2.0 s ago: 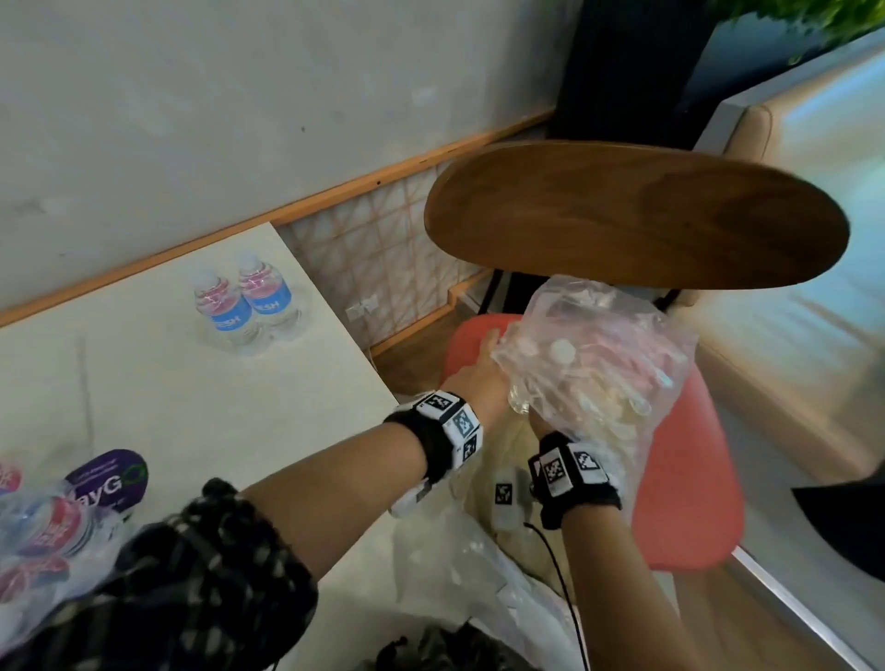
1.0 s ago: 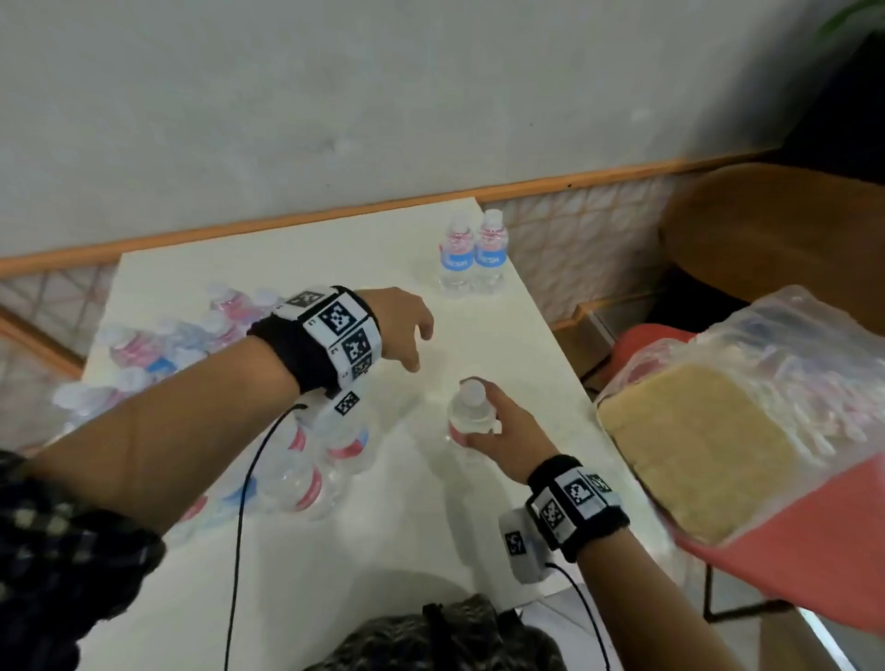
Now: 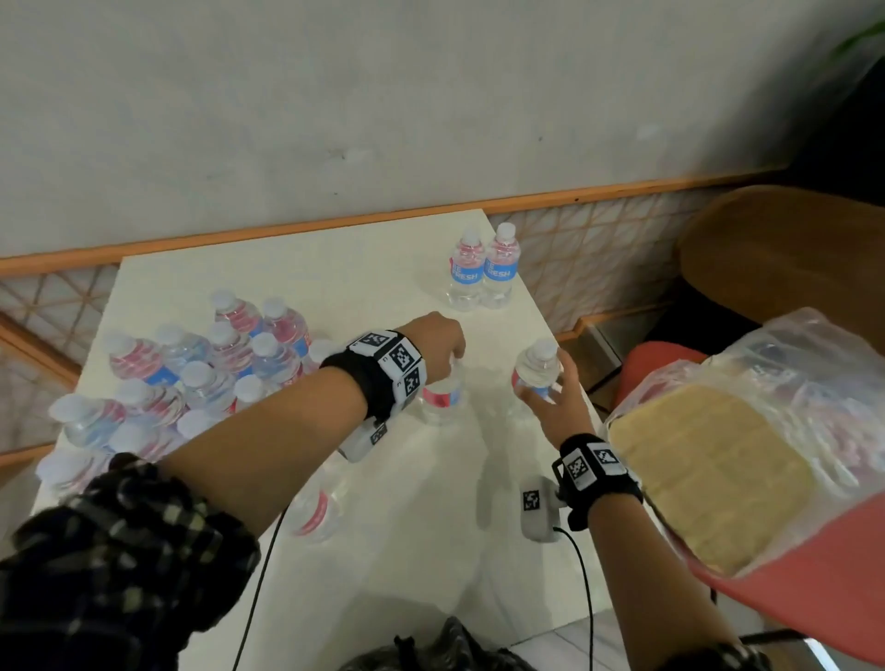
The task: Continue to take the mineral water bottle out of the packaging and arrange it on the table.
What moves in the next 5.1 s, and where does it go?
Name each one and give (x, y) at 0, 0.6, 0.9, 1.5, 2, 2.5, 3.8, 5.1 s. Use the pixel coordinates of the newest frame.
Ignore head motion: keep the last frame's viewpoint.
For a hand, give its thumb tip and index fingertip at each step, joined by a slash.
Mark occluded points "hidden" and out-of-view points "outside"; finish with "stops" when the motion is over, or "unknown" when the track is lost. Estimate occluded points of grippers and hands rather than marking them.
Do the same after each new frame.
small clear water bottle: (535, 374) (527, 357) (527, 357) (525, 356) (525, 356) (497, 344) (505, 348) (505, 347)
small clear water bottle: (441, 390) (448, 333) (440, 293) (437, 264) stops
small clear water bottle: hidden hidden hidden hidden hidden hidden (387, 298) (415, 274)
left hand: (447, 361)/(458, 351) (455, 335)/(443, 310) (452, 292)/(437, 274) (451, 260)/(439, 256) (428, 274)/(408, 240) (504, 358)/(499, 329) (404, 271)/(370, 281) (442, 241)/(435, 228)
right hand: (519, 389)/(544, 354) (513, 391)/(530, 368) (513, 391)/(527, 369) (514, 391)/(528, 367) (514, 389)/(530, 364) (486, 401)/(518, 365) (483, 379)/(509, 361) (485, 378)/(507, 359)

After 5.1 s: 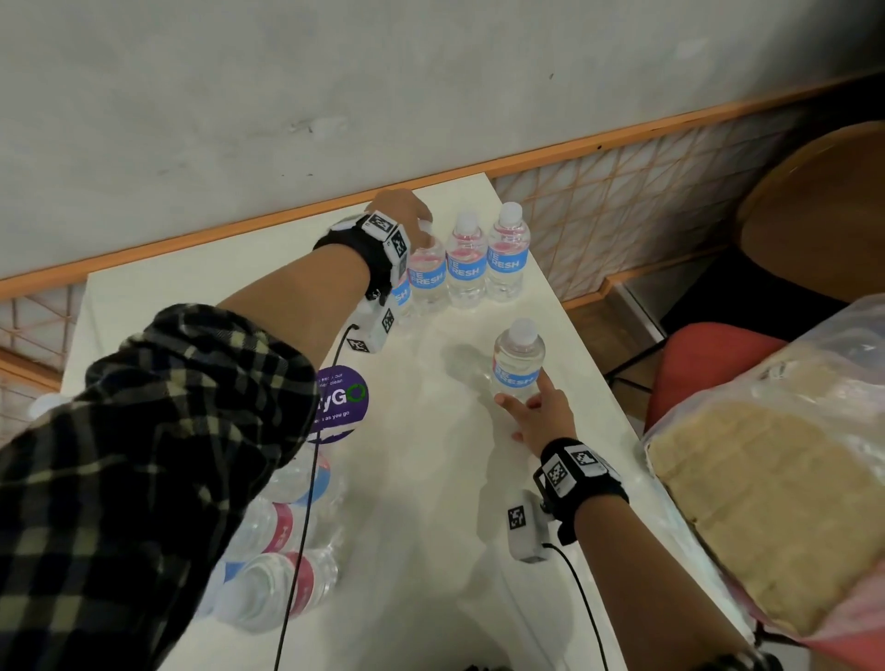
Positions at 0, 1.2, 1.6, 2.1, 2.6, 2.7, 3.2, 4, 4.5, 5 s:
small clear water bottle: (517, 361) (516, 361) (518, 360) (517, 361) (515, 358) (515, 358) (515, 358) (486, 340) (388, 320) (391, 319)
small clear water bottle: (398, 288) (388, 284) (390, 287) (383, 268) stops
small clear water bottle: (304, 479) (304, 479) (304, 479) (304, 479) (307, 480) (310, 478) (475, 444) (577, 386) (523, 346) (471, 316)
left hand: (431, 236)/(423, 217) (430, 252)/(418, 212) (428, 239)/(423, 226) (437, 254)/(430, 212) (320, 472)/(319, 422) (293, 490)/(303, 456) (492, 440)/(478, 412) (501, 350)/(476, 303) (402, 338)/(360, 297) (411, 345)/(377, 326)
right hand: (496, 395)/(522, 366) (496, 396)/(522, 365) (496, 395)/(521, 364) (496, 397)/(523, 364) (489, 438)/(503, 425) (487, 444)/(500, 431) (472, 497)/(489, 435) (553, 421)/(579, 388) (501, 379)/(527, 352) (451, 349)/(482, 326)

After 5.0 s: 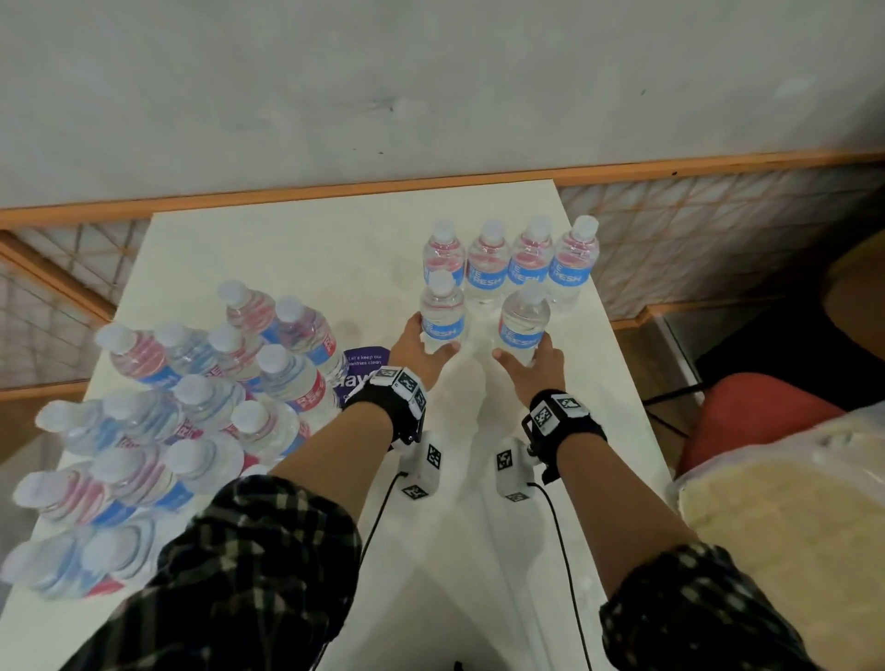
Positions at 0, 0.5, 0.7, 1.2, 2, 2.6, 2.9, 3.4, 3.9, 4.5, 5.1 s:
small clear water bottle: (523, 322) (494, 304) stops
small clear water bottle: hidden hidden hidden hidden (223, 523) (229, 548) (232, 562) (339, 501) (502, 422) (546, 359) (538, 339)
small clear water bottle: hidden hidden hidden hidden (282, 486) (297, 555) (278, 568) (370, 544) (542, 449) (584, 381) (590, 356)
left hand: (458, 340)/(426, 315) (449, 339)/(435, 316) (449, 336)/(435, 314) (450, 335)/(435, 313) (490, 487)/(496, 454) (253, 506)/(293, 469) (255, 485)/(286, 468) (353, 467)/(378, 461) (516, 388)/(520, 371) (565, 368)/(538, 324) (544, 373)/(510, 349)
right hand: (495, 352)/(529, 334) (485, 344)/(510, 318) (483, 341)/(505, 313) (485, 338)/(504, 308) (513, 463)/(529, 434) (340, 576)/(355, 516) (271, 582)/(322, 510) (359, 554)/(398, 493) (511, 465)/(543, 419) (542, 401)/(586, 372) (563, 386)/(595, 369)

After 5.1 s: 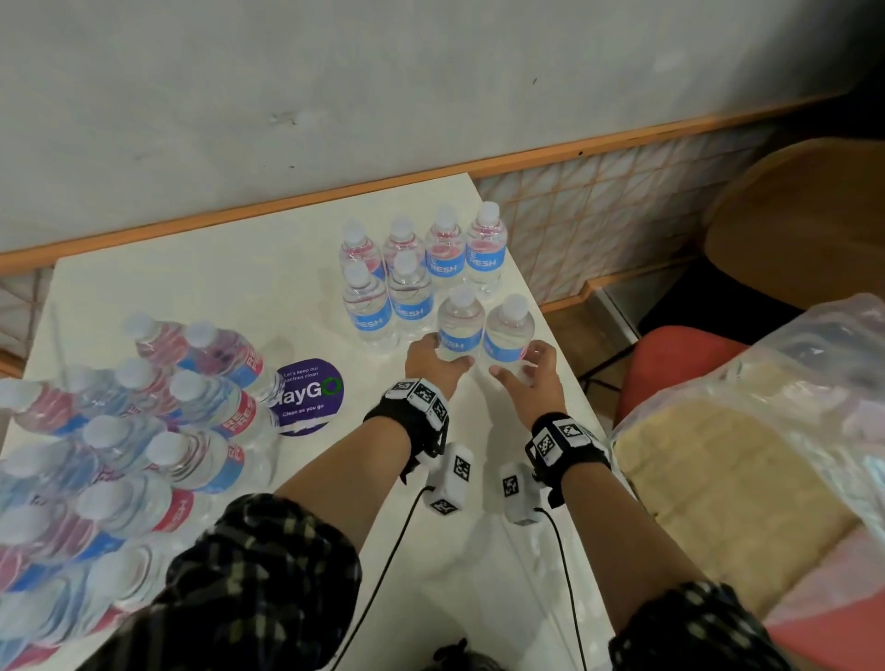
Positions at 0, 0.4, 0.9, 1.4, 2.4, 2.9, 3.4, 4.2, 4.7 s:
small clear water bottle: (459, 325) (459, 307) (455, 291) (455, 285) stops
small clear water bottle: (507, 333) (504, 303) (500, 284) stops
small clear water bottle: hidden hidden hidden hidden hidden hidden (122, 518) (267, 521) (386, 393)
small clear water bottle: hidden hidden hidden hidden hidden (178, 571) (177, 551) (354, 502) (444, 393)
left hand: (474, 357)/(441, 340) (473, 341)/(456, 356) (464, 324)/(459, 350) (462, 319)/(455, 345) (370, 478)/(368, 459) (142, 521)/(161, 478) (117, 518)/(132, 481) (278, 497)/(265, 463) (397, 367)/(371, 348)
right hand: (495, 367)/(523, 346) (507, 337)/(519, 313) (506, 321)/(515, 304) (504, 313)/(512, 297) (421, 455)/(426, 435) (238, 529)/(245, 498) (115, 626)/(170, 523) (315, 542)/(356, 475) (422, 420)/(447, 366)

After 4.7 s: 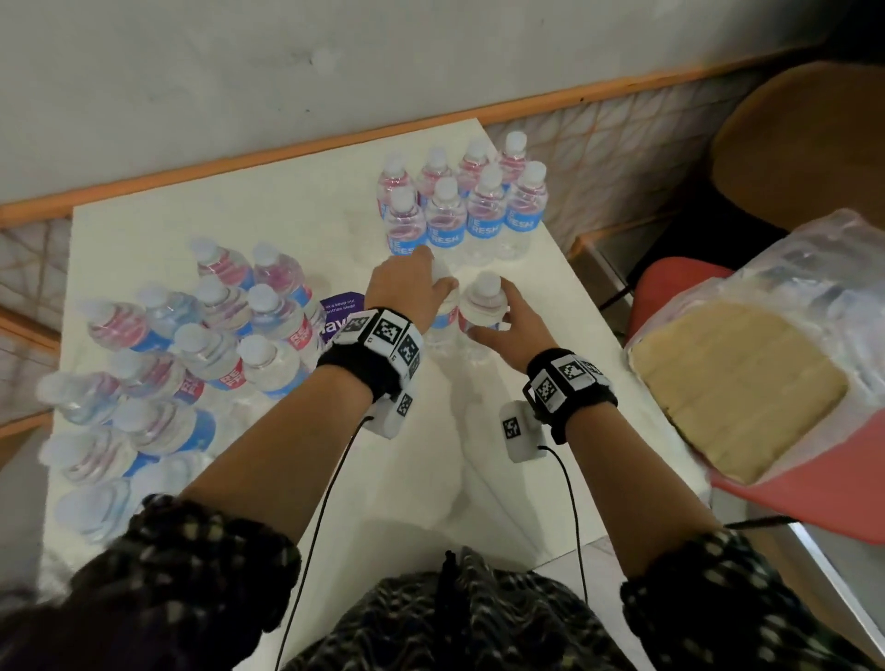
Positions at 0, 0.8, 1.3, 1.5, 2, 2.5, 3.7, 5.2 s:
small clear water bottle: (441, 300) (428, 284) (421, 281) (414, 276) (417, 276) (413, 272) (419, 267) (419, 265)
small clear water bottle: (483, 310) (476, 283) (471, 267) (466, 265) (463, 267) (462, 267) (461, 252) (461, 251)
small clear water bottle: (281, 318) (281, 318) (281, 318) (281, 318) (281, 318) (281, 318) (281, 318) (467, 313)
left hand: (453, 274)/(424, 262) (451, 313)/(416, 291) (436, 318)/(411, 293) (438, 309)/(401, 294) (429, 312)/(406, 293) (425, 308)/(403, 290) (425, 301)/(404, 287) (329, 269)/(315, 251)
right hand: (468, 329)/(487, 282) (444, 316)/(473, 290) (465, 305)/(483, 277) (459, 302)/(479, 274) (440, 304)/(475, 279) (448, 307)/(476, 280) (447, 294)/(476, 271) (450, 346)/(467, 310)

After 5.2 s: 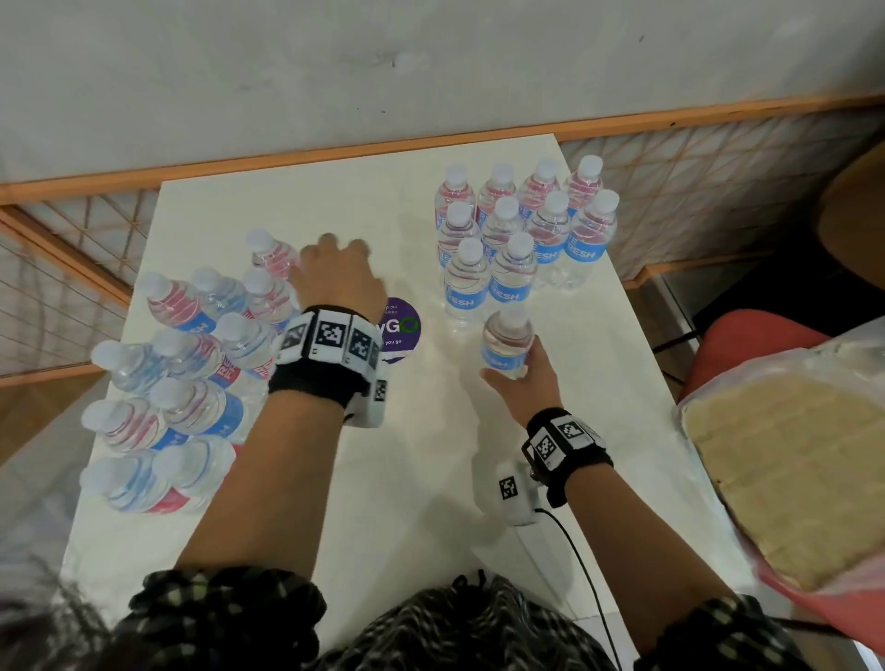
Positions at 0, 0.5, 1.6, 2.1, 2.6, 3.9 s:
small clear water bottle: (507, 342) (560, 328) (603, 323) (613, 300) (608, 287) (599, 270)
small clear water bottle: (312, 284) hidden (545, 320) (558, 305) (554, 288) (549, 275)
left hand: (373, 277)/(363, 256) (379, 296)/(390, 284) (563, 364)/(527, 333) (576, 338)/(527, 321) (565, 321)/(543, 341) (553, 327)/(537, 332)
right hand: (485, 371)/(509, 336) (531, 354)/(561, 324) (578, 360)/(609, 339) (587, 336)/(617, 314) (583, 324)/(608, 299) (579, 312)/(607, 294)

